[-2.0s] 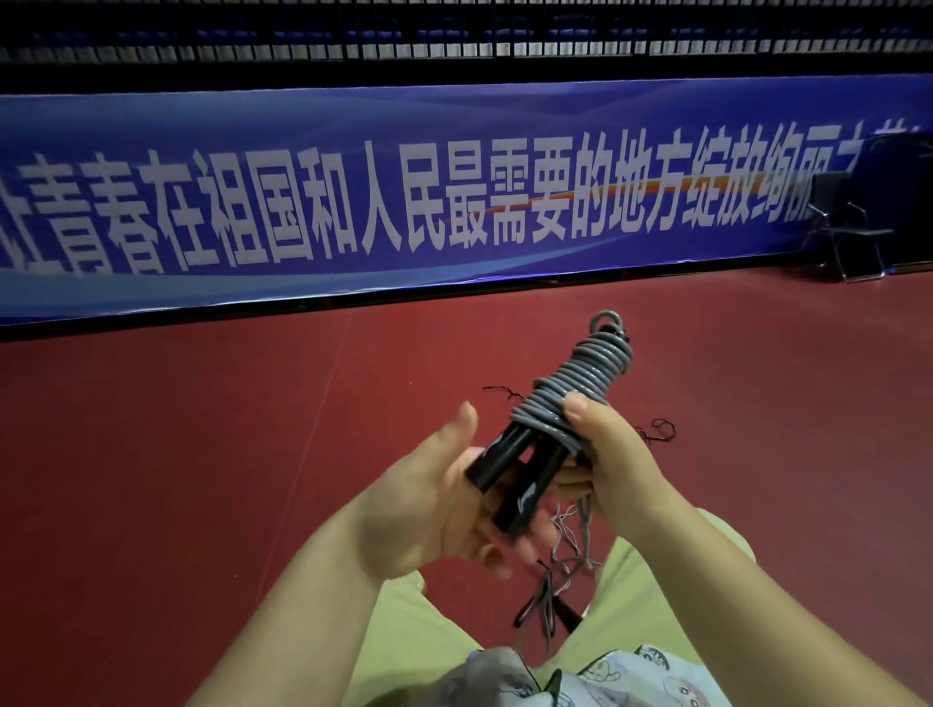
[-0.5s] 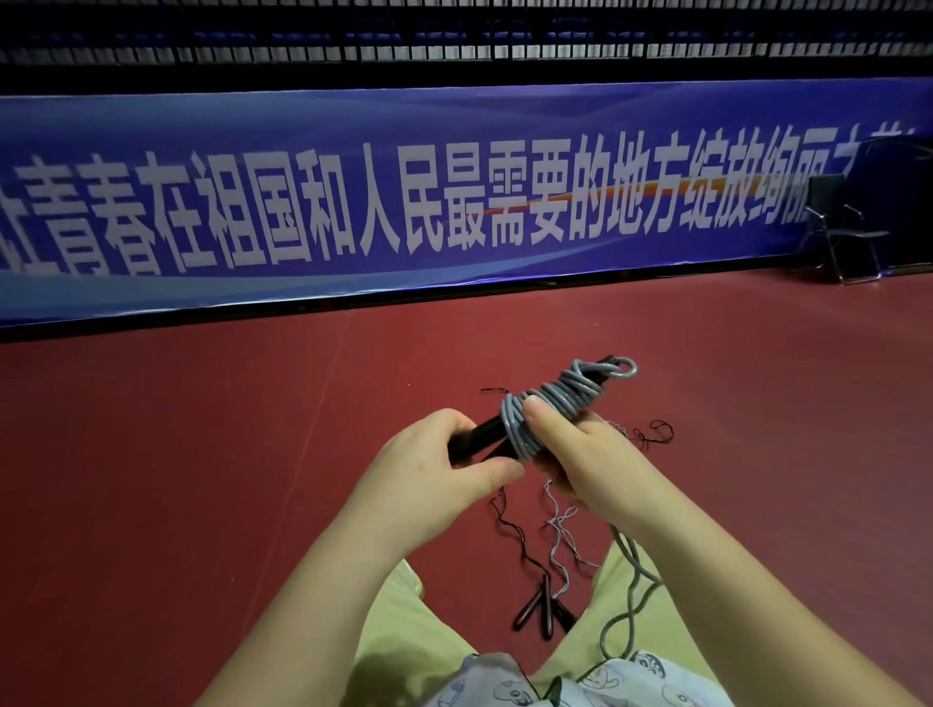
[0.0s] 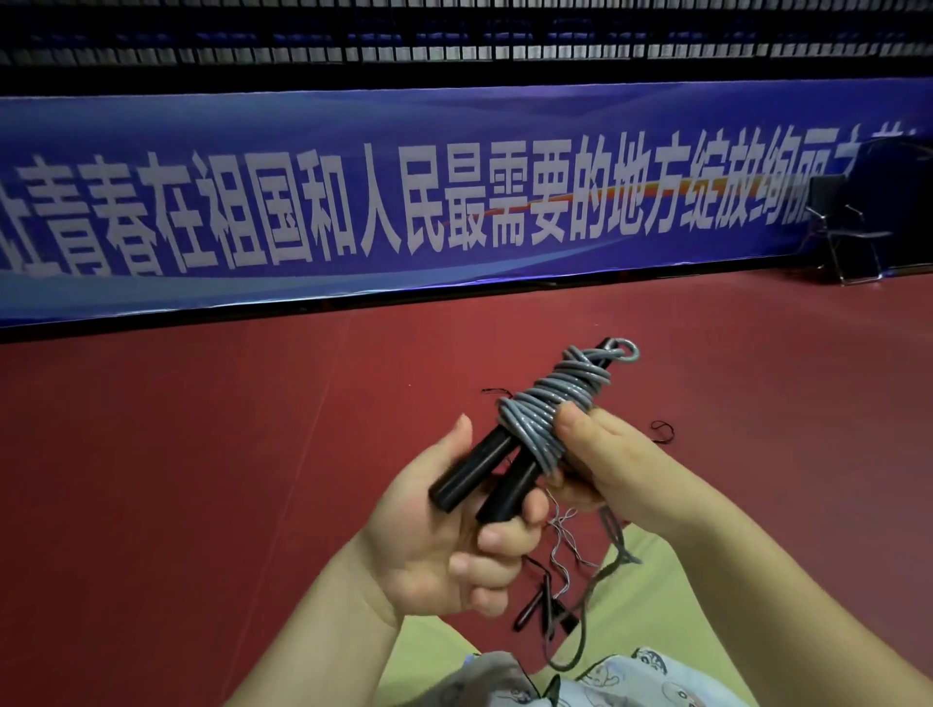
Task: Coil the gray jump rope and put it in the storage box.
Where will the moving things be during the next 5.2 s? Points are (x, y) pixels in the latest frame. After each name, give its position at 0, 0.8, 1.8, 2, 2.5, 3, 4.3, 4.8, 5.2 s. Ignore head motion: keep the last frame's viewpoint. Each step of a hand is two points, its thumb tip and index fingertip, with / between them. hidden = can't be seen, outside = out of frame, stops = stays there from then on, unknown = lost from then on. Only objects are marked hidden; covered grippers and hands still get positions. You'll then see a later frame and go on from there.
gray jump rope with black handles: (539, 413) (542, 401) (566, 416) (546, 409) (544, 384) (555, 397) (522, 410) (524, 414) (506, 423)
left hand: (486, 419)/(562, 521) (512, 425)/(470, 482) (522, 421)/(593, 515) (502, 390)/(553, 510) (523, 390)/(500, 461) (556, 434)/(523, 431) (540, 471)/(523, 449) (522, 428)/(526, 459) (521, 448)/(517, 405)
right hand: (548, 414)/(557, 471) (532, 408)/(527, 469) (565, 439)/(566, 427) (533, 397)/(552, 442) (549, 393)/(580, 449) (559, 381)/(580, 410) (536, 373)/(537, 417) (534, 373)/(553, 420) (530, 396)/(556, 450)

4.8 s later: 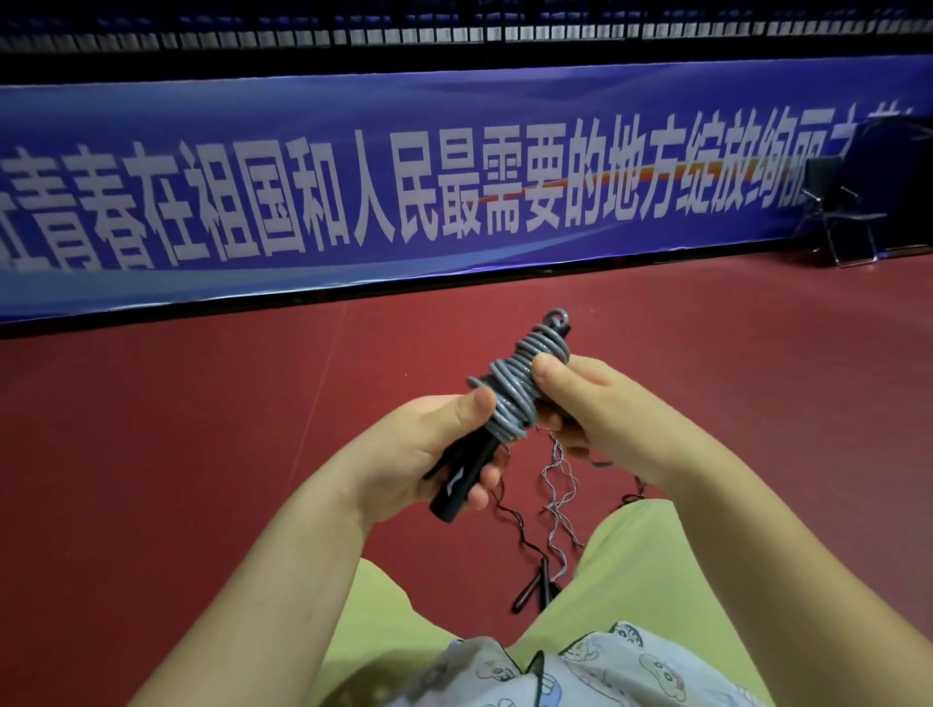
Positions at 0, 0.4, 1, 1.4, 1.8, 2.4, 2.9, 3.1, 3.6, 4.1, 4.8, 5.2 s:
gray jump rope with black handles: (510, 394) (494, 404) (479, 407) (484, 416) (477, 420) (468, 418) (470, 411) (470, 412) (475, 422) (466, 436) (464, 458) (485, 462)
left hand: (505, 406)/(514, 439) (508, 428)/(505, 386) (495, 425)/(499, 381) (512, 437)/(500, 393) (508, 443)/(479, 399) (502, 445)/(480, 361) (506, 423)/(489, 342) (508, 396)/(496, 371) (500, 411)/(509, 329) (481, 420)/(512, 345) (494, 442)/(523, 361) (514, 438)/(527, 365)
right hand: (521, 352)/(541, 401) (518, 377)/(545, 431) (547, 389)/(547, 407) (590, 342)/(543, 333) (527, 367)/(528, 358) (495, 358)/(491, 353) (510, 339)/(502, 336) (504, 343)/(495, 341) (515, 349)/(502, 351) (511, 365)/(528, 359) (509, 384)/(523, 384) (515, 362)/(528, 368)

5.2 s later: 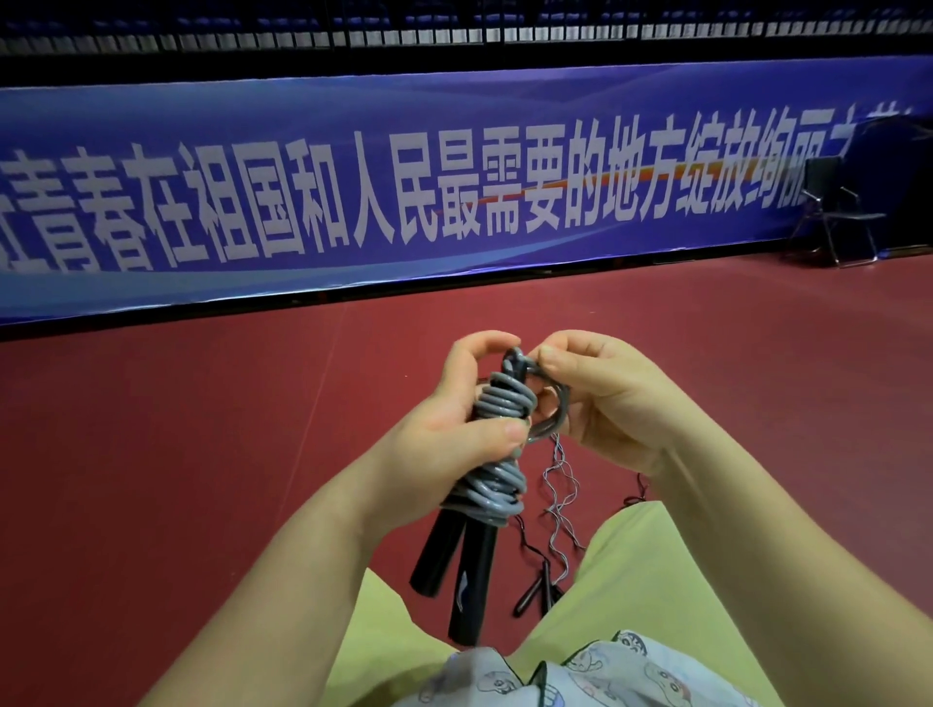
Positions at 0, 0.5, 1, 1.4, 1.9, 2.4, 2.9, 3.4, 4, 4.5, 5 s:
gray jump rope with black handles: (490, 469) (471, 466) (474, 459) (479, 451) (482, 474) (475, 457) (453, 463) (454, 481) (489, 487) (582, 432) (755, 429)
left hand: (520, 445)/(533, 368) (498, 437)/(532, 361) (499, 384)/(523, 362) (495, 386)/(514, 357) (508, 418)/(530, 383) (497, 389)/(514, 380) (488, 401)/(516, 371) (494, 429)/(530, 390) (530, 434)/(531, 474) (613, 434)/(579, 451) (752, 437)/(759, 470)
right hand: (521, 365)/(534, 372) (518, 389)/(533, 380) (519, 382)/(494, 372) (509, 371)/(500, 358) (515, 394)/(514, 384) (512, 389)/(515, 376) (509, 391)/(508, 381) (521, 416)/(522, 397) (523, 414)/(523, 386) (586, 376)/(598, 388) (778, 448)/(756, 453)

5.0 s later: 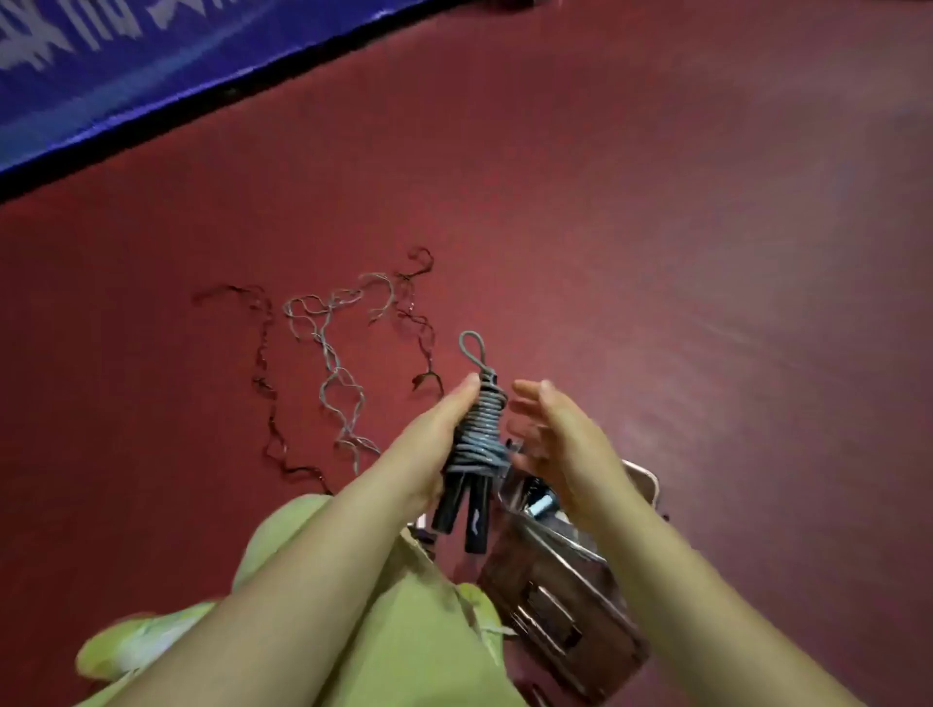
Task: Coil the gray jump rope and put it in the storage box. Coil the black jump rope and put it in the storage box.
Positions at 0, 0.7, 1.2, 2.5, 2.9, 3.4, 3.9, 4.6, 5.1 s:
gray jump rope with black handles: (475, 446) (565, 468) (541, 455) hidden hidden hidden hidden hidden hidden
black jump rope with thick handles: (284, 464) (284, 464) (284, 464) (86, 482) hidden hidden hidden hidden hidden
left hand: (487, 382)/(509, 413) (529, 448)/(522, 458) (406, 390)/(406, 387) (229, 490)/(248, 496) (127, 520)/(108, 520) outside unknown
right hand: (522, 379)/(501, 384) (563, 461)/(573, 472) (458, 410)/(455, 415) (256, 471)/(261, 482) (65, 430)/(83, 448) outside unknown

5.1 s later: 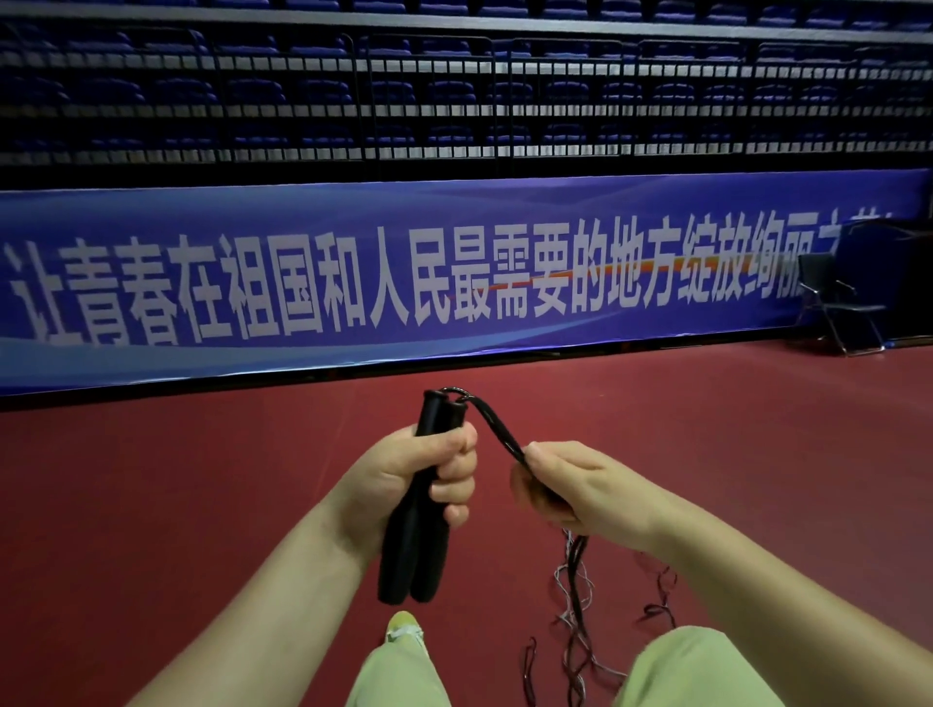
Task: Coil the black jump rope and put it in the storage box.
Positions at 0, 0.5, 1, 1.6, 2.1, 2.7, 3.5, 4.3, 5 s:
black jump rope with thick handles: (433, 459) (460, 473) (492, 526) (474, 528) (484, 509) (471, 503) (462, 514) (485, 469) (515, 474)
left hand: (474, 444)/(466, 445) (485, 507)/(492, 496) (536, 558)/(550, 545) (528, 522)/(525, 499) (529, 457)/(529, 469) (505, 512)/(497, 508) (514, 468)/(510, 480) (508, 499)/(496, 501) (546, 524)/(567, 544)
right hand: (520, 444)/(524, 502) (507, 482)/(481, 478) (497, 444)/(522, 480) (512, 466)/(523, 508) (537, 447)/(515, 491) (518, 471)/(510, 478) (497, 448)/(469, 461) (529, 422)/(517, 475) (518, 415)/(498, 443)

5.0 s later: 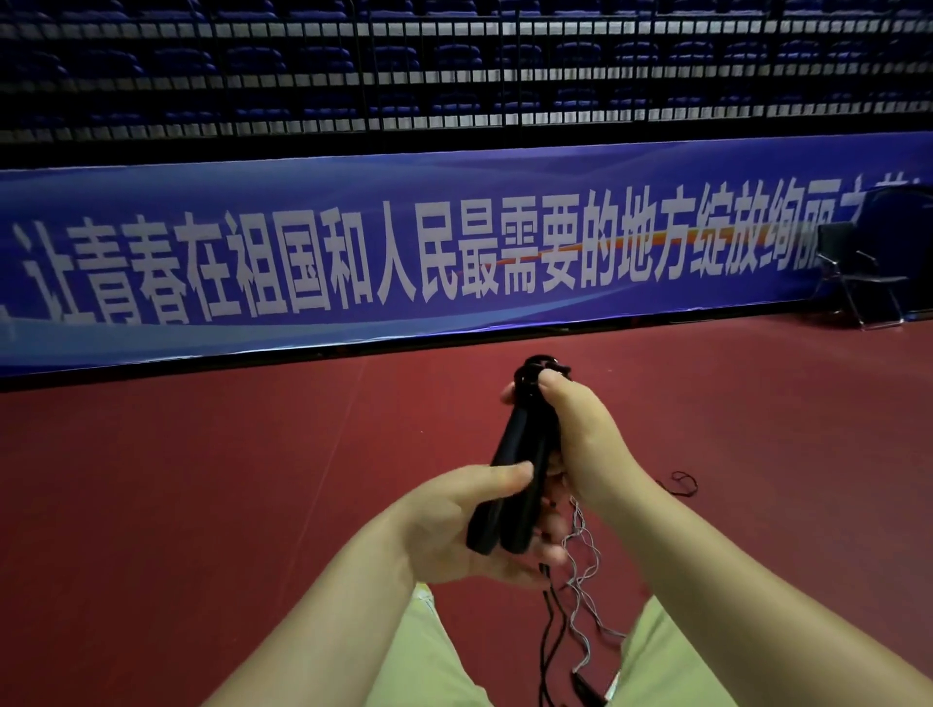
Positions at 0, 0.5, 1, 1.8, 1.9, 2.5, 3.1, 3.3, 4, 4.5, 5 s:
black jump rope with thick handles: (525, 437) (494, 410) (496, 412) (508, 433) (508, 432) (505, 410) (503, 410) (516, 419) (493, 404) (532, 432) (496, 414)
left hand: (557, 484)/(577, 505) (511, 452)/(487, 462) (481, 437)/(460, 423) (515, 425)/(542, 467) (511, 419)/(543, 465) (507, 413)/(523, 441) (513, 421)/(474, 410) (534, 449)/(508, 438) (494, 411)/(479, 461) (543, 460)/(532, 485) (481, 405)/(504, 482)
right hand: (527, 380)/(507, 409) (508, 371)/(514, 416) (524, 358)/(499, 407) (526, 372)/(509, 379) (530, 376)/(506, 372) (511, 388)/(506, 401) (508, 360)/(509, 407) (521, 363)/(526, 399) (515, 376)/(508, 448) (540, 380)/(533, 430) (523, 369)/(524, 444)

